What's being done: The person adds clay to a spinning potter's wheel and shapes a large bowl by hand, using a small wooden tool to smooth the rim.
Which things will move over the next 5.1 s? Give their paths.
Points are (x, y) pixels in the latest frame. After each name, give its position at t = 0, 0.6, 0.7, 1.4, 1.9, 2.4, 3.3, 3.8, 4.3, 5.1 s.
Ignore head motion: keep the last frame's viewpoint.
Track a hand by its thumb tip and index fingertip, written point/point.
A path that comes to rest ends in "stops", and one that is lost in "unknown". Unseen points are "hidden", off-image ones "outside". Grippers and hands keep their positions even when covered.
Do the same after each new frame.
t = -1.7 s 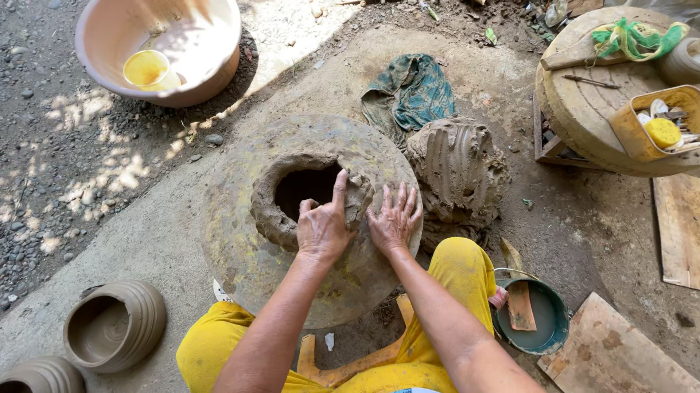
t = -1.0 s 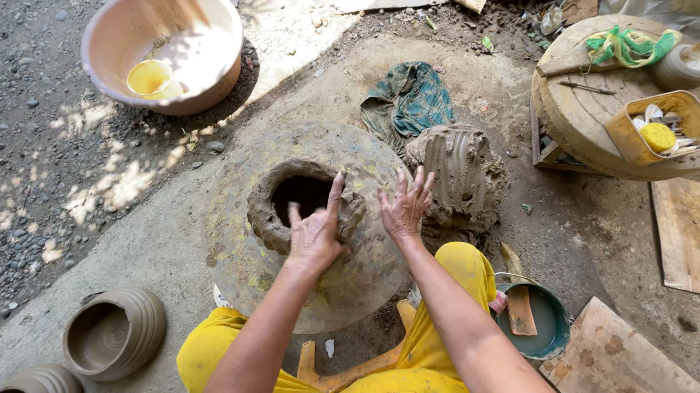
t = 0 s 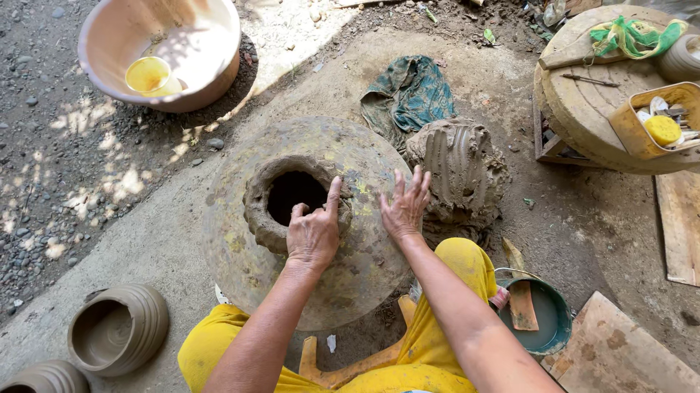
rough wet clay pot: (296, 204) (294, 200) (293, 203) (291, 206) (291, 198) (289, 199) (298, 203) (300, 205) (308, 193) (304, 190)
left hand: (331, 231)/(334, 175) (328, 230)/(329, 172) (337, 240)/(327, 172) (319, 231)/(327, 176) (335, 230)/(334, 165) (359, 220)/(327, 154) (335, 204)/(330, 203) (316, 228)/(305, 199) (337, 214)/(327, 214) (341, 220)/(316, 210)
right hand: (379, 197)/(399, 170) (374, 222)/(397, 199) (374, 226)/(398, 202) (381, 212)/(400, 189) (373, 222)/(395, 200) (372, 218)/(394, 192) (340, 245)/(341, 236) (369, 206)/(370, 196) (374, 203)/(367, 180) (370, 188)/(367, 174)

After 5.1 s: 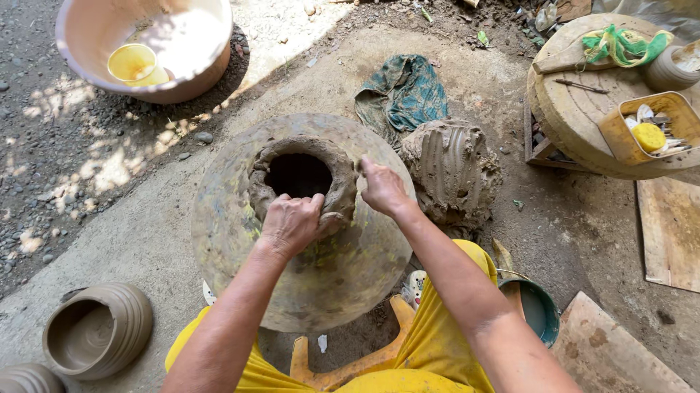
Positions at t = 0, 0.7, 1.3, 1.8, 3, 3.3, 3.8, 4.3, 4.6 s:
rough wet clay pot: (302, 187) (302, 183) (294, 188) (297, 190) (293, 200) stops
left hand: (340, 218)/(314, 207) (345, 198)/(320, 186) (324, 205)/(310, 206) (333, 213)/(311, 202) (244, 194)/(218, 174) (220, 248)/(213, 237) (230, 268)/(222, 253) (234, 267)/(225, 255) (237, 271)/(227, 259)
right hand: (368, 186)/(365, 172) (322, 278)/(320, 279) (354, 209)/(355, 180) (350, 208)/(356, 186) (330, 287)/(312, 281) (450, 202)/(454, 190) (533, 156)/(537, 126) (425, 173)/(434, 154) (352, 210)/(344, 181)

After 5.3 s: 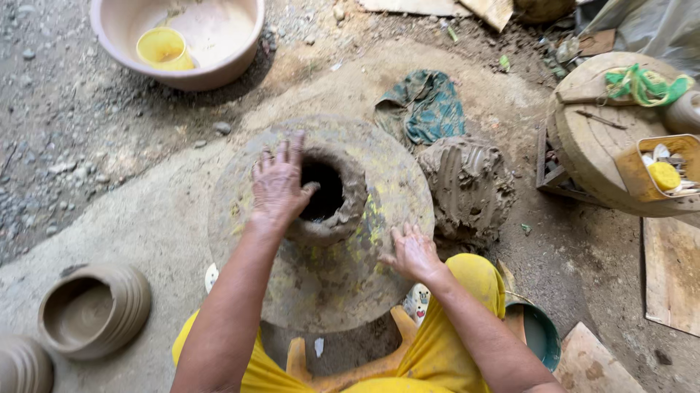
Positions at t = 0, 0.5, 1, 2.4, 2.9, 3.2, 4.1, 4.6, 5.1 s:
rough wet clay pot: (314, 193) (311, 188) (313, 185) (318, 183) (323, 182) (322, 187) (327, 186) (323, 197) (326, 190)
left hand: (317, 185)/(298, 130) (323, 165)/(317, 140) (320, 157)/(335, 110) (334, 145)/(353, 115) (335, 152)/(355, 111) (344, 141)/(365, 105) (342, 159)/(361, 115) (344, 156)/(364, 113) (347, 154)/(371, 126)
right hand: (381, 257)/(395, 228) (380, 277)/(385, 256) (383, 255)/(390, 227) (382, 254)/(391, 239) (383, 255)/(391, 237) (384, 247)/(392, 225) (386, 241)/(395, 226) (385, 247)/(398, 235) (386, 243)/(398, 222)

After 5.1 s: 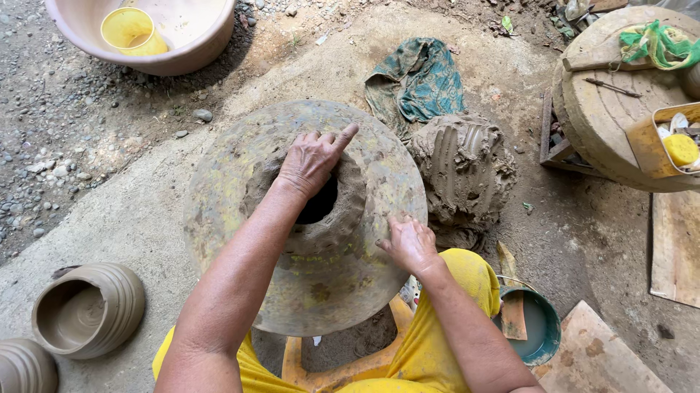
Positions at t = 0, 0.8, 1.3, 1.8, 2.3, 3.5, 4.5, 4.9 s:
rough wet clay pot: (305, 196) (301, 200) (299, 201) (294, 200) (291, 199) (289, 189) (295, 186) (298, 185)
left hand: (330, 150)/(355, 118) (319, 149)/(341, 114) (313, 156)/(334, 120) (305, 160)/(317, 107) (311, 148)/(328, 109) (308, 147)/(330, 106) (309, 150)/(322, 93) (314, 130)/(336, 96)
right hand: (379, 243)/(391, 220) (380, 237)/(391, 215) (383, 235)/(394, 212) (379, 240)/(393, 227) (378, 240)/(392, 226) (378, 244)/(390, 229) (375, 252)/(388, 234) (375, 247)/(384, 220)

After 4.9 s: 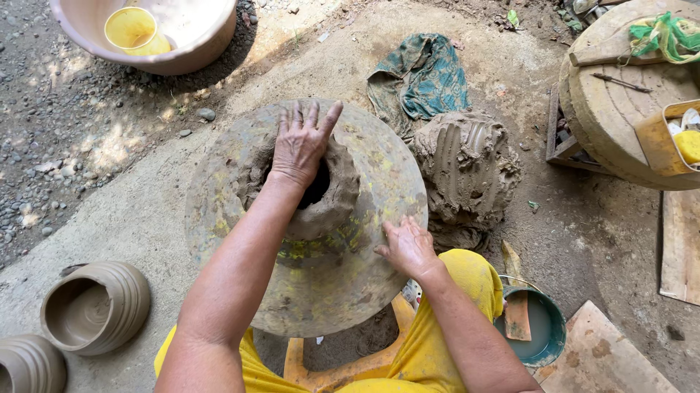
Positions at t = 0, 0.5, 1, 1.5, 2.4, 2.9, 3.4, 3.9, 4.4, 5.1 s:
rough wet clay pot: (299, 184) (300, 186) (303, 188) (305, 189) (303, 192) (305, 193) (301, 197) (297, 198) (293, 199) (295, 193)
left hand: (314, 129)/(336, 94) (309, 130)/(327, 94) (307, 139)/(319, 98) (311, 156)/(315, 97) (309, 153)/(320, 104) (314, 156)/(321, 95) (309, 142)/(322, 106) (292, 149)/(295, 108) (271, 150)/(281, 104) (252, 163)/(257, 138)
right hand: (377, 247)/(386, 220) (377, 240)/(387, 217) (378, 240)/(387, 212) (375, 240)/(387, 223) (378, 237)/(387, 211) (374, 245)/(383, 217) (374, 248)/(380, 218) (373, 248)/(384, 230) (375, 252)/(381, 225) (336, 164)/(355, 148)

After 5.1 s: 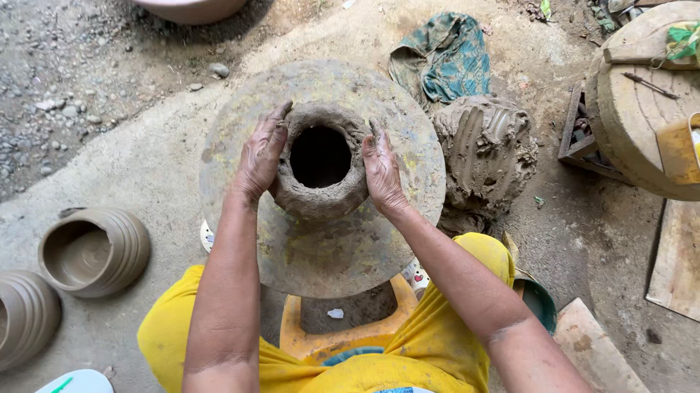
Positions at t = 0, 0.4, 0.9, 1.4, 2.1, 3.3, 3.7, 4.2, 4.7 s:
rough wet clay pot: (319, 162) (323, 165) (317, 156) (324, 154) (318, 142) (318, 158) (323, 157) (331, 152) (337, 146)
left hand: (284, 122)/(286, 100) (221, 163)/(177, 163) (236, 216)/(205, 225) (367, 302)/(369, 305) (380, 318)/(373, 305) (351, 313)/(340, 299) (266, 249)/(240, 236) (288, 247)/(261, 226) (359, 274)/(334, 245)
right hand: (365, 136)/(382, 125) (385, 145)/(385, 136) (379, 151)/(381, 145) (384, 147)/(386, 140) (379, 149)/(380, 142) (377, 158)/(378, 150) (381, 163)/(382, 156) (423, 180)/(429, 168) (421, 152)/(416, 143)

